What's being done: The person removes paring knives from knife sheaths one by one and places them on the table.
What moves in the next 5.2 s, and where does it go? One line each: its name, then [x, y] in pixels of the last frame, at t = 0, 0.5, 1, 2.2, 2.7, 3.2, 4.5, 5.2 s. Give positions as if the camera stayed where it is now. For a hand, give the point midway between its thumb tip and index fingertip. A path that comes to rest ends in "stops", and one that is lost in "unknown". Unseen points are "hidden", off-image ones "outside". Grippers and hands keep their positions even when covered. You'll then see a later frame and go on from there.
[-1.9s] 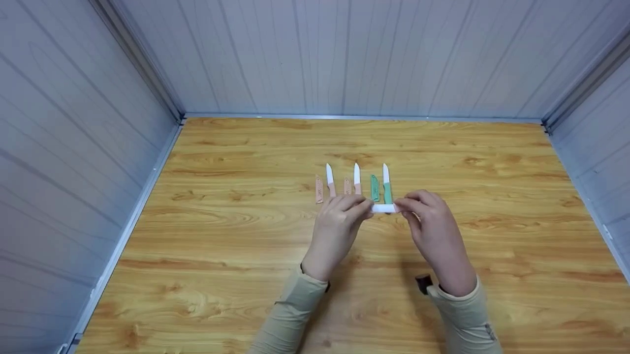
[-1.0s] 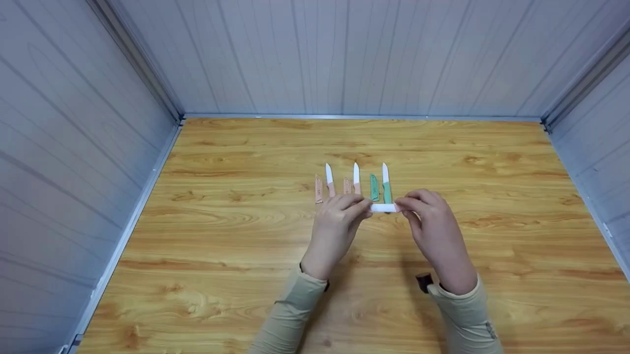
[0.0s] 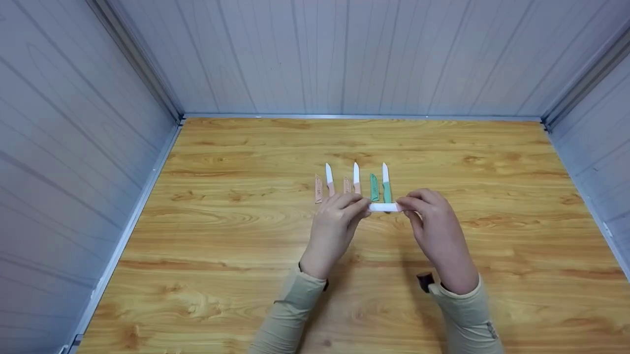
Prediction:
pink-handled paring knife: [399, 207] [400, 207] [401, 207] [411, 204] [411, 203] [407, 204] [400, 205] [398, 206]
right hand: [397, 205] [399, 206] [399, 205] [411, 204] [410, 204] [404, 206] [395, 204] [391, 206]

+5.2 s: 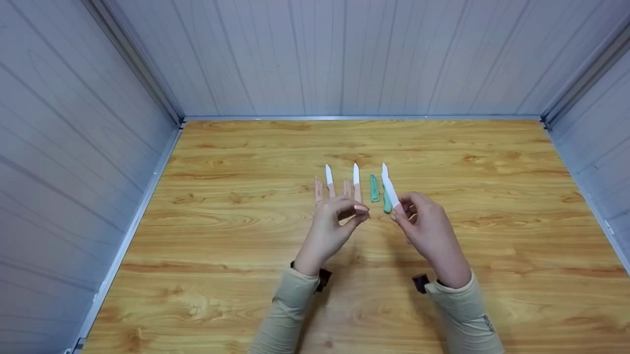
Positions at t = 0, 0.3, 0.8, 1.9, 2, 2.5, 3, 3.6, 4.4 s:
pink-handled paring knife: [398, 206] [397, 207] [396, 207] [403, 208] [405, 207] [411, 207] [414, 206] [420, 197] [417, 193]
pink knife sheath: [361, 210] [365, 214] [367, 215] [377, 220] [378, 221] [385, 221] [396, 213] [398, 199] [400, 190]
left hand: [366, 213] [366, 212] [366, 207] [374, 210] [375, 211] [382, 211] [393, 203] [394, 190] [395, 182]
right hand: [391, 206] [390, 207] [388, 209] [395, 205] [396, 203] [404, 204] [410, 202] [414, 194] [413, 190]

